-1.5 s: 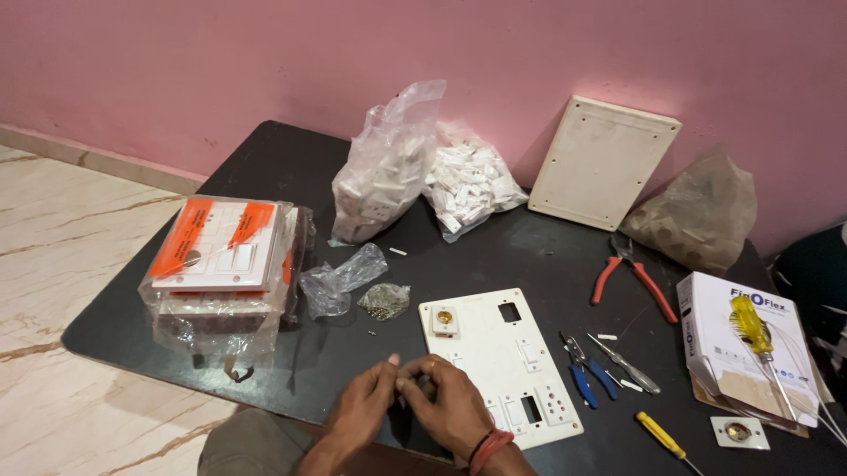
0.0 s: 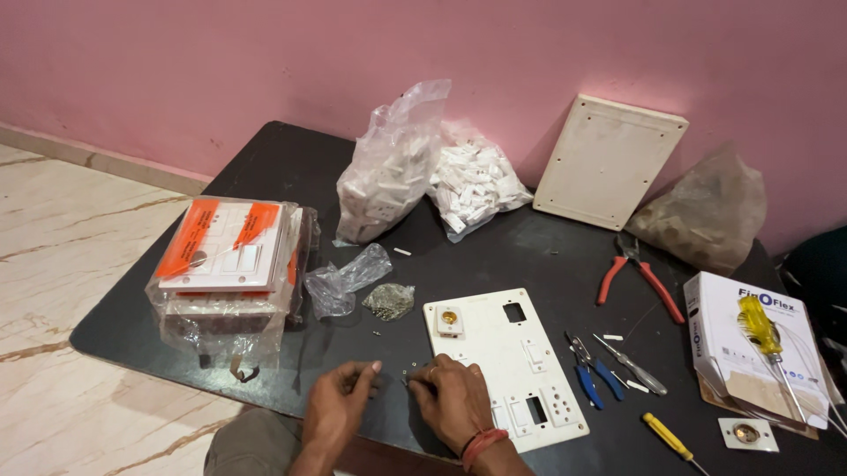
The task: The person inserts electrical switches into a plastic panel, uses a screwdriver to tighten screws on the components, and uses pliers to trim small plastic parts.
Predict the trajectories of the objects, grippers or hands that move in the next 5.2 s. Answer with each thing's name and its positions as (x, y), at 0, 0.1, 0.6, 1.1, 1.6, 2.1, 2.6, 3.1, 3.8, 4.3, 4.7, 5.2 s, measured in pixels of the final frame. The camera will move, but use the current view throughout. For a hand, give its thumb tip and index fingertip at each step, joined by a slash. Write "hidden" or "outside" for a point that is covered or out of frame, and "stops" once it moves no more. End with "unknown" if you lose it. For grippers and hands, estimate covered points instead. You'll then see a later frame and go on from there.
white switchboard panel with switches and brass lamp holder: (504, 370) (504, 370) (504, 370) (504, 370) (503, 375) (500, 378) (520, 370) (528, 376) stops
left hand: (376, 365)/(377, 374) (390, 372)/(395, 383) (395, 372)/(396, 382) (386, 364)/(374, 354) (445, 321)/(402, 307) (454, 331)/(422, 302) (482, 327)/(470, 311) (469, 346)/(470, 328) (446, 332)/(468, 332) (461, 338)/(465, 328) stops
right hand: (413, 385)/(412, 377) (418, 383)/(414, 372) (435, 393)/(432, 384) (415, 380)/(414, 374) (568, 362)/(573, 357) (554, 370)/(559, 368) (587, 367)/(594, 366) (482, 352)/(485, 338) (470, 367)/(472, 356) stops

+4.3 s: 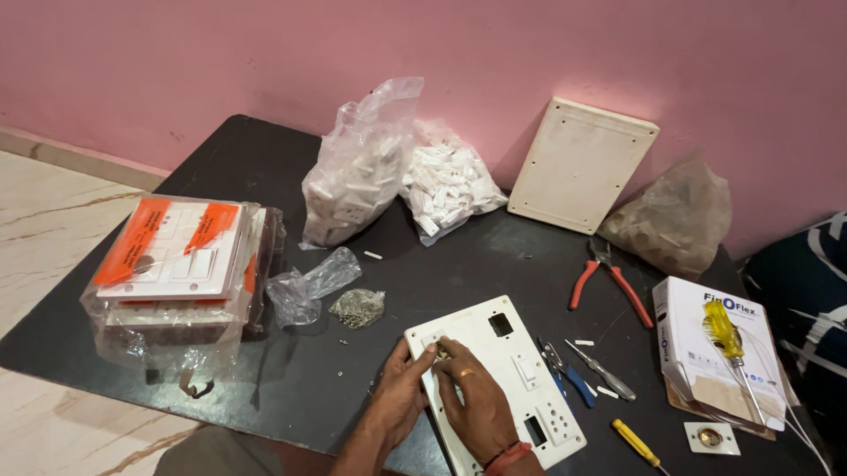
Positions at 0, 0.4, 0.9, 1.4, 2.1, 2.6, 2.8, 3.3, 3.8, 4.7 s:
right hand: (441, 376)/(441, 366) (436, 374)/(437, 360) (437, 376)/(438, 364) (461, 364)/(466, 352) (454, 327)/(450, 325) (442, 337)/(441, 332) (442, 338)/(440, 333) (443, 340)/(441, 336) (439, 338)/(448, 331) (443, 330)/(453, 326)

